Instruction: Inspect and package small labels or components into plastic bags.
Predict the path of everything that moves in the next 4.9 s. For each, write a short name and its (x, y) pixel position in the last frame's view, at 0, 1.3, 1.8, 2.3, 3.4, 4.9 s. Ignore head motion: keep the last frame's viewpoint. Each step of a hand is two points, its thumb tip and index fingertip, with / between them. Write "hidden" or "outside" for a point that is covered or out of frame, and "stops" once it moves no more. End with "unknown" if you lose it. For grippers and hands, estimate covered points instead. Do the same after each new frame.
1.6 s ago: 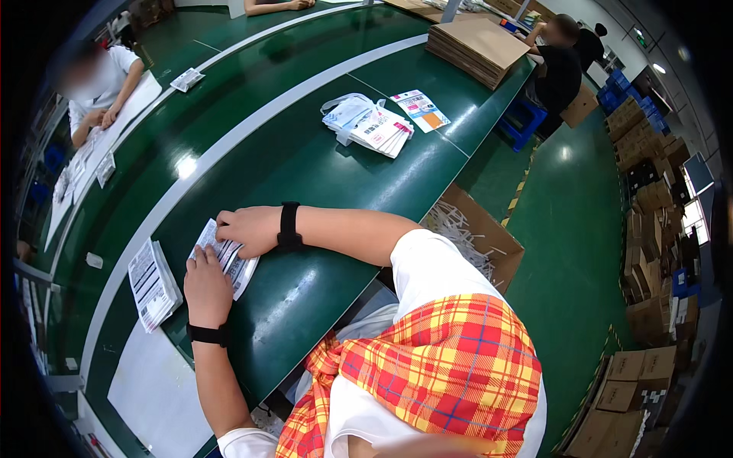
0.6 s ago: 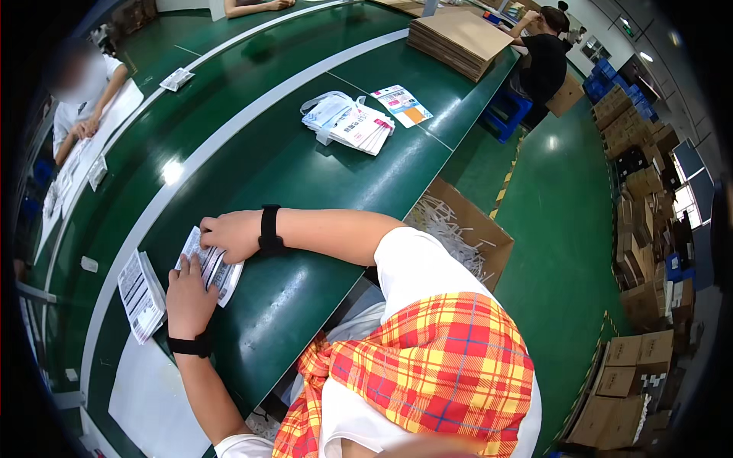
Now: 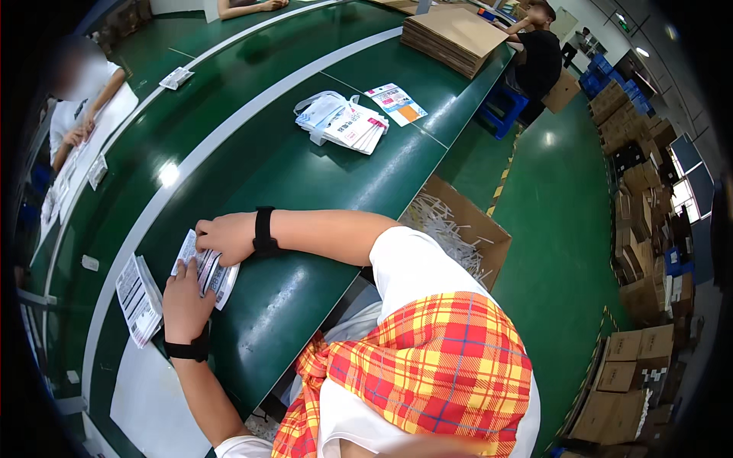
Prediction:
printed plastic charger bag: (206, 268) (209, 259) (222, 233) (221, 239) (221, 243) hidden
left hand: (203, 294)/(190, 260) (215, 285)/(200, 262) (236, 253)/(230, 248) (235, 254)/(228, 245) (236, 267)/(216, 245) outside
right hand: (223, 262)/(204, 252) (229, 248)/(204, 241) (241, 221)/(216, 221) (241, 223)/(215, 221) (244, 232)/(216, 231) (244, 230)/(217, 228)

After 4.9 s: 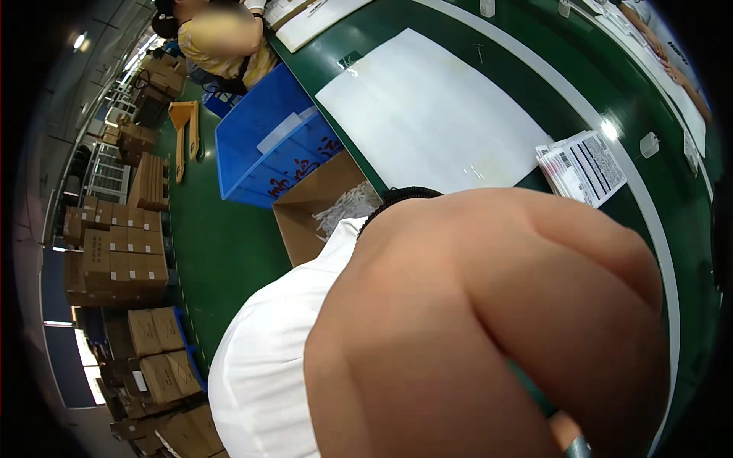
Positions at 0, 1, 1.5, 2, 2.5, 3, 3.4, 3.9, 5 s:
printed plastic charger bag: hidden hidden (589, 280) (591, 277) (592, 282) (589, 280) (584, 275) (594, 283) (587, 254)
white USB charger: (649, 144) (649, 144) (649, 144) (649, 144) (649, 144) (649, 144) (649, 144) hidden (586, 304)
left hand: (447, 383)/(499, 395) (610, 330)/(620, 334) (572, 283)/(574, 273) (569, 289)/(577, 275) (570, 290)/(583, 275) (565, 282)/(584, 268) (563, 279)/(579, 266) (575, 290)/(588, 278) (598, 267)/(601, 255)
right hand: (596, 320)/(609, 287) (594, 308)/(606, 282) (594, 313)/(606, 280) (594, 301)/(606, 280) (594, 307)/(607, 282) (603, 317)/(614, 289) (667, 185)/(678, 172) (690, 215)/(697, 215) (574, 315)/(592, 297)

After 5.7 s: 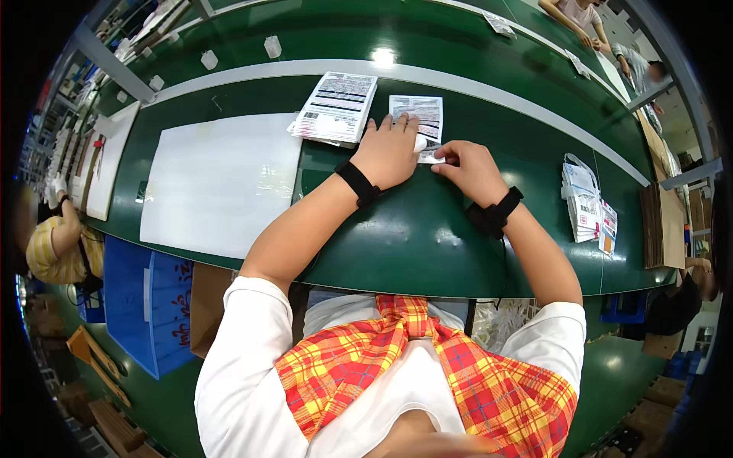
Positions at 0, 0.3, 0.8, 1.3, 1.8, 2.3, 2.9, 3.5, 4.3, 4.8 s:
printed plastic charger bag: (419, 128) (421, 137) (463, 127) (457, 107) (449, 173) (448, 169) (444, 177) (446, 175) (474, 148) (513, 64)
white USB charger: (420, 143) (427, 141) (439, 138) (452, 134) hidden hidden hidden hidden hidden hidden
printed plastic charger bag: (337, 105) (337, 105) (337, 105) (337, 105) (337, 105) (337, 105) (337, 105) (337, 105) (342, 96) (333, 74)
left hand: (417, 154)/(416, 119) (407, 142)/(404, 121) (451, 134)/(452, 122) (442, 92)/(441, 100) (418, 188)/(429, 184) (421, 193)/(433, 186) (412, 198)/(427, 179) (416, 188)/(425, 176) (348, 111)/(357, 86) (323, 86)/(324, 85)
right hand: (434, 170)/(441, 156) (433, 170)/(438, 165) (500, 121)/(495, 120) (466, 110)/(459, 116) (467, 195)/(456, 189) (439, 208)/(435, 203) (554, 250)/(554, 252) (561, 258)/(569, 239) (488, 132)/(494, 138) (508, 128)/(508, 127)

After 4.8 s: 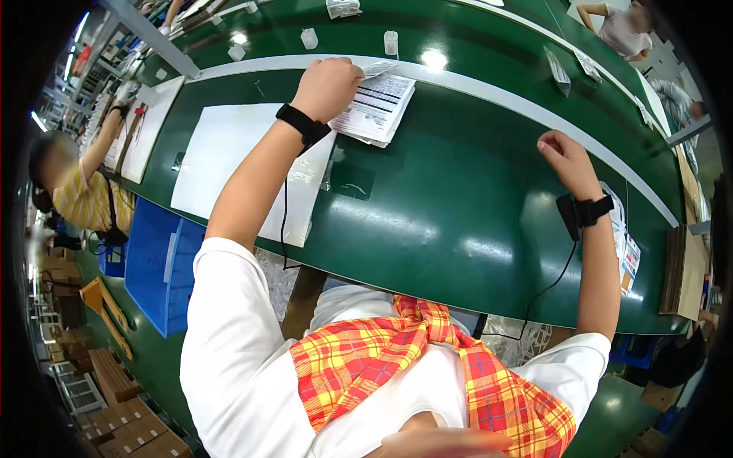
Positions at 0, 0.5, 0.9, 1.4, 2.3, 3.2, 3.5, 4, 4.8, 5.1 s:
printed plastic charger bag: (366, 71) (455, 178) (454, 175) (462, 178) (444, 169) (456, 168) (453, 165) (458, 157) (493, 146) (503, 140)
white USB charger: (391, 42) (391, 42) (391, 42) (391, 42) (442, 40) (474, 201) (458, 200) (470, 170) (488, 179) (493, 169)
left hand: (357, 82)/(358, 80) (451, 183)/(452, 176) (438, 166)/(445, 161) (437, 182)/(452, 166) (438, 198)/(449, 178) (451, 168)/(453, 154) (450, 172)/(449, 158) (450, 167)/(457, 142) (487, 141)/(482, 140) (489, 125)/(488, 133)
right hand: (540, 144)/(540, 142) (482, 191)/(477, 175) (461, 193)/(456, 176) (469, 260)/(456, 250) (453, 32)/(459, 25) (466, 214)/(470, 176) (453, 209)/(470, 180) (469, 178)/(482, 171) (524, 162)/(516, 163) (515, 146)/(504, 146)

